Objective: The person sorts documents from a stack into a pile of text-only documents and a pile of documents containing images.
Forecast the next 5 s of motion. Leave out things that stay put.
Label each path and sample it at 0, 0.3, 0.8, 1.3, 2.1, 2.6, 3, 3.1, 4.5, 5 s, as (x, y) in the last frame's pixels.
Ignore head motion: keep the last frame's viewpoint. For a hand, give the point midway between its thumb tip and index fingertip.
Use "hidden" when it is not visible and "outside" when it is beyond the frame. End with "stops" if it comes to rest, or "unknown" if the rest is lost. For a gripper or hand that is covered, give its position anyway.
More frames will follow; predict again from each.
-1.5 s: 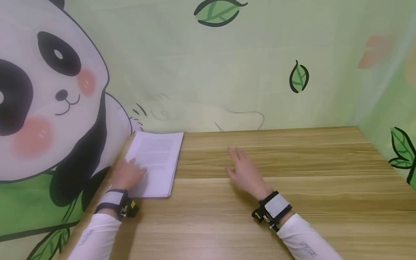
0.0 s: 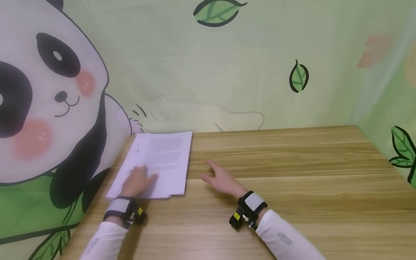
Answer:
text-only printed sheet: (162, 162) (169, 161) (174, 160) (185, 161) (206, 143) (224, 140) (247, 142) (251, 142) (290, 154) (293, 159)
left hand: (154, 167) (157, 167) (161, 167) (170, 166) (185, 153) (200, 152) (220, 154) (224, 154) (258, 172) (258, 172)
right hand: (202, 164) (197, 160) (199, 161) (201, 165) (228, 153) (243, 149) (264, 146) (268, 145) (306, 155) (309, 158)

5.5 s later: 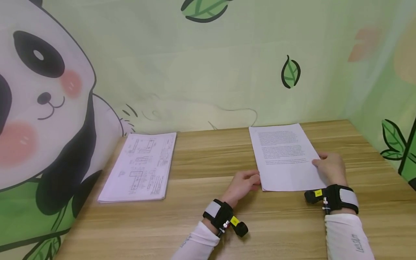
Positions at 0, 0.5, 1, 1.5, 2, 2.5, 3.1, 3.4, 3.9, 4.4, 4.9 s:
technical drawing sheet: (142, 165) (142, 165) (142, 165) (142, 165) (142, 165) (142, 165) (142, 165) (142, 165) (145, 163) (158, 162) (162, 160)
left hand: (254, 170) (255, 170) (254, 169) (239, 158) (202, 149) (164, 153) (134, 159) (132, 165) (135, 164) (141, 164) (148, 162)
right hand: (303, 156) (303, 152) (302, 150) (281, 142) (259, 140) (238, 143) (209, 154) (194, 160) (179, 168) (183, 166) (188, 166)

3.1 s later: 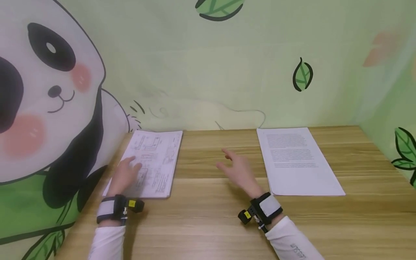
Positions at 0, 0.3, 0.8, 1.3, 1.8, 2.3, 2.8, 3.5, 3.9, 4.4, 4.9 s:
technical drawing sheet: (148, 162) (148, 162) (152, 161) (166, 160) (170, 159) (179, 142) (195, 139) (220, 141) (222, 150) (221, 159) (222, 160)
left hand: (140, 157) (138, 162) (140, 162) (147, 161) (154, 160) (153, 150) (174, 148) (196, 149) (196, 156) (197, 159) (196, 161)
right hand: (216, 154) (200, 160) (185, 167) (189, 165) (194, 166) (203, 155) (220, 149) (243, 144) (241, 153) (240, 160) (240, 160)

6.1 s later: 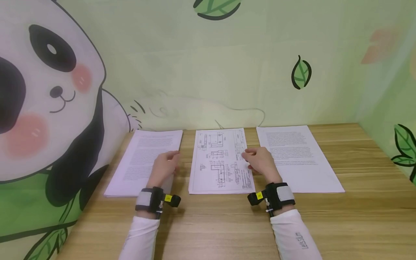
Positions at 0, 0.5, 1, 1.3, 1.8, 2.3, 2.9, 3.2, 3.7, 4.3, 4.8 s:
text-only printed sheet: (146, 160) (146, 160) (146, 160) (146, 160) (149, 160) (157, 158) (165, 157) (171, 152) (181, 141) (207, 136) (237, 137)
left hand: (179, 152) (158, 151) (143, 158) (139, 160) (137, 161) (139, 159) (146, 157) (147, 154) (163, 152) (181, 146) (210, 148)
right hand: (238, 150) (225, 145) (199, 154) (188, 161) (182, 168) (178, 168) (187, 167) (192, 163) (205, 155) (232, 145) (259, 141)

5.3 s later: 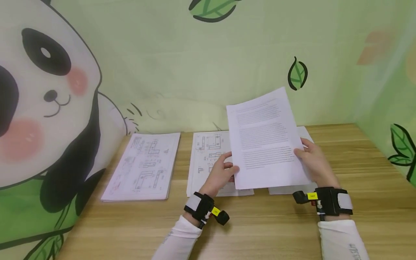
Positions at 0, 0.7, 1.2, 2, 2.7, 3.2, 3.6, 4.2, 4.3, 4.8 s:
text-only printed sheet: (264, 140) (291, 149) (293, 153) (291, 156) stops
left hand: (232, 157) (256, 169) (261, 173) (264, 175) (253, 164) (219, 148) (185, 144) (151, 155) (146, 156) (137, 165)
right hand: (287, 141) (310, 148) (312, 152) (303, 154) (296, 147) (271, 139) (253, 139) (218, 152) (213, 154) (189, 163)

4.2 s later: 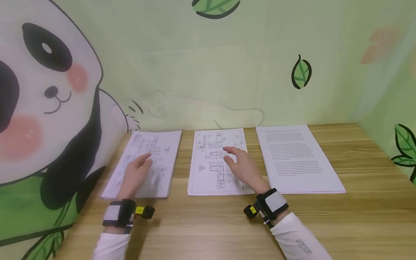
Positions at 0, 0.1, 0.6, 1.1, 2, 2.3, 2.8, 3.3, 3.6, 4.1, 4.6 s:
technical drawing sheet with red stamp: (150, 160) (150, 160) (150, 160) (147, 162) (154, 160) (159, 160) (162, 155) (178, 139) (194, 136) (216, 135) (221, 145)
left hand: (152, 153) (147, 154) (138, 163) (136, 166) (140, 166) (143, 165) (142, 161) (155, 151) (171, 147) (189, 145) (194, 152)
right hand: (220, 151) (215, 153) (190, 162) (175, 171) (172, 167) (174, 168) (184, 165) (202, 154) (216, 152) (240, 140) (241, 146)

